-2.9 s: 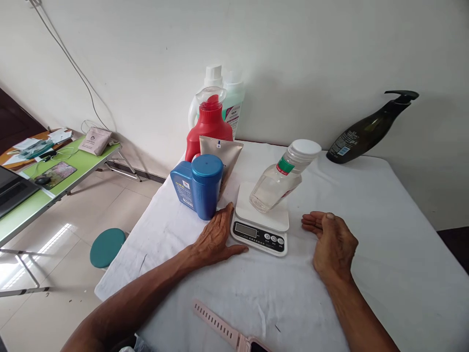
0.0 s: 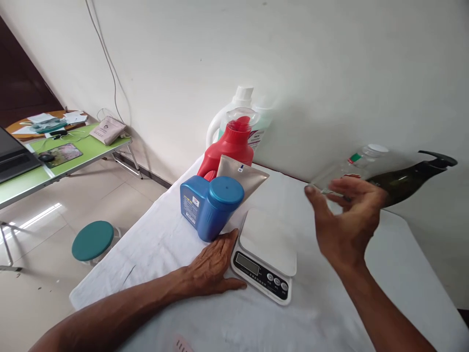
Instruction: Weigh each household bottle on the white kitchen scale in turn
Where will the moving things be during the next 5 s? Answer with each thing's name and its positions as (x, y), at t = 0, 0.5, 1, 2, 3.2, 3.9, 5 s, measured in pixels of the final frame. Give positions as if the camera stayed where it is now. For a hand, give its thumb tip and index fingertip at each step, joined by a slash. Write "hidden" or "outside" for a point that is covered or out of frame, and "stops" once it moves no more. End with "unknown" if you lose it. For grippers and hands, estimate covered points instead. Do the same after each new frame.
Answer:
blue plastic bottle: (210, 206) (203, 209) (221, 200) (319, 225) (314, 221) (314, 221) (449, 243)
left hand: (244, 290)/(239, 230) (242, 282)/(246, 246) (243, 285)/(243, 237) (244, 286)/(239, 228) (241, 280)/(236, 229) (241, 280)/(236, 228) (235, 274)/(241, 232)
right hand: (301, 188)/(334, 182) (190, 205)/(215, 191) (208, 192)/(231, 185) (305, 214)/(337, 211) (355, 278)/(323, 274) (356, 279)/(324, 275) (391, 227)/(457, 238)

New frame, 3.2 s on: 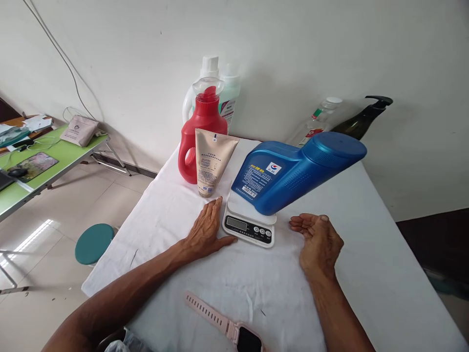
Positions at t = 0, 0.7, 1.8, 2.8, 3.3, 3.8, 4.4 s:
blue plastic bottle: (287, 176) (287, 176) (378, 167) (372, 151) (355, 149) stops
beige squeeze tube: (212, 161) (212, 161) (212, 161) (212, 161) (212, 161) (213, 160) (305, 140)
left hand: (236, 240)/(225, 198) (236, 240)/(224, 198) (230, 237)/(229, 200) (238, 239)/(228, 214) (240, 242)/(228, 219) stops
right hand: (322, 212)/(300, 217) (322, 212)/(300, 218) (345, 165)/(392, 162) (347, 147)/(384, 144) (291, 157)/(325, 144) (194, 181)/(206, 182) (252, 171)/(265, 171)

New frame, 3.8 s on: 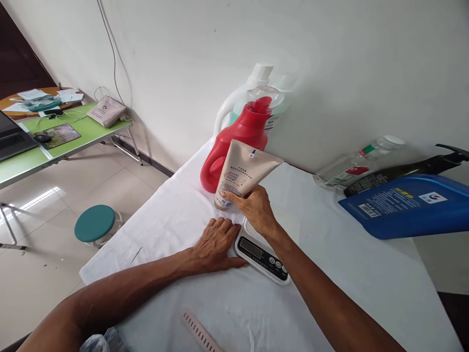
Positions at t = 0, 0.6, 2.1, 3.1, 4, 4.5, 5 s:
beige squeeze tube: (242, 172) (366, 179) (342, 189) (335, 188) (344, 146) (343, 147) (350, 144)
left hand: (251, 263)/(239, 236) (247, 264)/(240, 237) (246, 261)/(240, 231) (245, 259)/(241, 229) (247, 261)/(241, 230) (248, 263)/(242, 234) (248, 272)/(242, 233)
right hand: (218, 190)/(229, 194) (290, 198)/(303, 201) (335, 264)/(320, 269) (286, 198)/(299, 198) (323, 146)/(329, 150) (312, 161)/(320, 165) unknown

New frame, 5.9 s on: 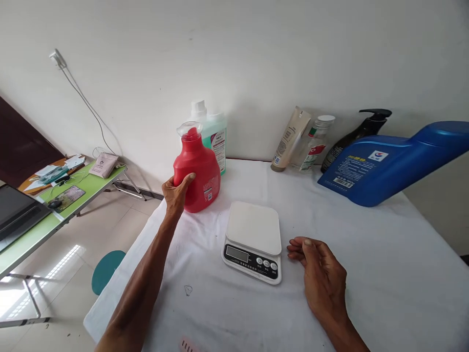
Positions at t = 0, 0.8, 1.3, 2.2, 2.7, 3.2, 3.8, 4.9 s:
red detergent jug: (196, 176) (262, 183) (262, 186) (262, 187) (262, 187) (262, 187) (280, 188) (324, 156)
left hand: (196, 173)/(182, 188) (249, 181)/(224, 197) (255, 184)/(228, 199) (215, 196)/(208, 214) (215, 199)/(208, 214) (204, 184)/(212, 189) (266, 157)/(230, 184) (298, 130)/(292, 157)
right hand: (303, 236)/(293, 243) (321, 239)/(300, 245) (332, 240)/(305, 245) (313, 235)/(296, 245) (312, 236)/(295, 246) (317, 234)/(295, 245) (341, 240)/(303, 248) (326, 235)/(300, 245)

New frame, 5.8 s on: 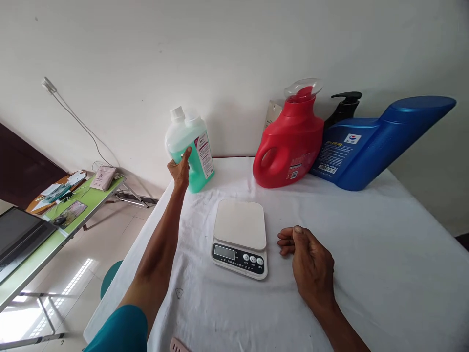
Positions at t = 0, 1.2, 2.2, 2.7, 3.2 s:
translucent jug of green liquid: (193, 154) (225, 178) (349, 157) stops
left hand: (188, 146)/(182, 163) (208, 165)/(194, 190) (172, 182)/(193, 193) (193, 193)/(194, 210) (191, 193)/(195, 210)

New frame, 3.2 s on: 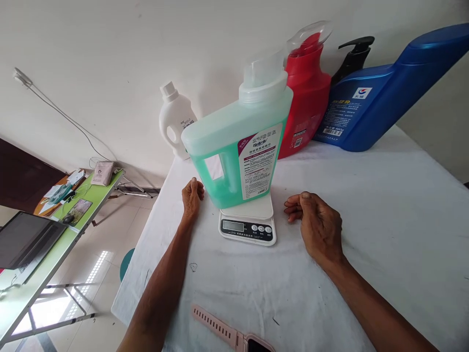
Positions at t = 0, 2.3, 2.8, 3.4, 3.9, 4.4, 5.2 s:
white detergent jug: (178, 121) (178, 121) (180, 126) (182, 136) (206, 146) (240, 154) (239, 154)
left hand: (194, 174)/(200, 191) (235, 101)/(216, 105) (175, 120)/(169, 133) (172, 125)/(169, 145) (179, 137)/(168, 169) (223, 151)/(201, 176) (177, 151)/(194, 166)
right hand: (302, 188)/(287, 204) (323, 189)/(302, 216) unknown

